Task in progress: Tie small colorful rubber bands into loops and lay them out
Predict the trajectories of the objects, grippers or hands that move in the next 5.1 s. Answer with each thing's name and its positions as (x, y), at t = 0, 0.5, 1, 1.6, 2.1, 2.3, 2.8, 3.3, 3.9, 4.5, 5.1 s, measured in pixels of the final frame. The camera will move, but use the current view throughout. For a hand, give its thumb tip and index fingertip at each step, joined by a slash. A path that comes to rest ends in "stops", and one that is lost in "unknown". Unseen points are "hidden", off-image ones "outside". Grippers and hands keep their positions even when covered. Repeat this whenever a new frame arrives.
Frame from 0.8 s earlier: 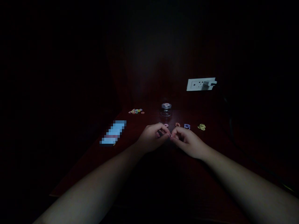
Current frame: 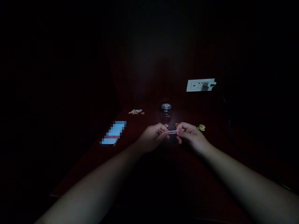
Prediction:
left hand: (168, 133)/(168, 135) (170, 134)/(169, 135) (170, 134)/(169, 135) (173, 136)/(171, 135) (173, 138)/(170, 136) (173, 136)/(171, 133) (172, 135)/(171, 133) stops
right hand: (176, 131)/(179, 134) (173, 134)/(176, 136) (173, 133)/(176, 135) (171, 135)/(173, 136) (170, 134)/(173, 140) (171, 132)/(172, 137) (172, 132)/(171, 133) (176, 129)/(177, 131) (174, 132)/(173, 131) (173, 133)/(173, 132) (171, 136)/(172, 136)

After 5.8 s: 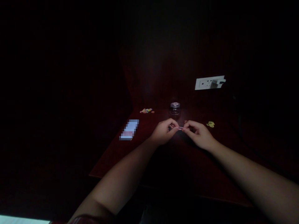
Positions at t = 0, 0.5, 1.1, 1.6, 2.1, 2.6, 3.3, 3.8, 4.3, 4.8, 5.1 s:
left hand: (179, 128)/(179, 127) (180, 129)/(180, 128) (181, 131)/(179, 129) (179, 128)/(177, 124) (183, 132)/(180, 130) (184, 132)/(182, 130) (182, 130)/(180, 126) (181, 129)/(180, 128) (183, 131)/(179, 129) (181, 129)/(180, 128) (180, 131)/(180, 128)

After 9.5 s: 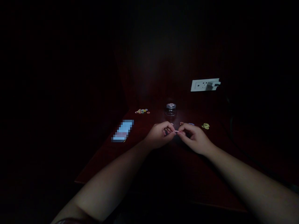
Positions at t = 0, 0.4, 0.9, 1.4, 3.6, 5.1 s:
right hand: (178, 134)/(179, 136) (181, 130)/(182, 133) (184, 127)/(185, 130) (181, 131)/(182, 134) (179, 136)/(180, 131) (178, 132)/(178, 136)

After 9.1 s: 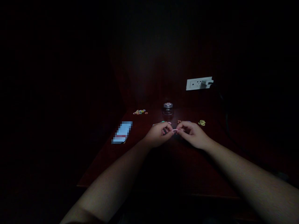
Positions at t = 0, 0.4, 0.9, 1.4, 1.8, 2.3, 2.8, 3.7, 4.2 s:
right hand: (176, 131)/(177, 133) (178, 126)/(180, 129) (176, 128)/(176, 129) (177, 129)/(176, 130) (175, 133)/(174, 133) (177, 130)/(179, 131) (178, 131)/(182, 131) (177, 132)/(178, 132) (180, 125)/(182, 128)

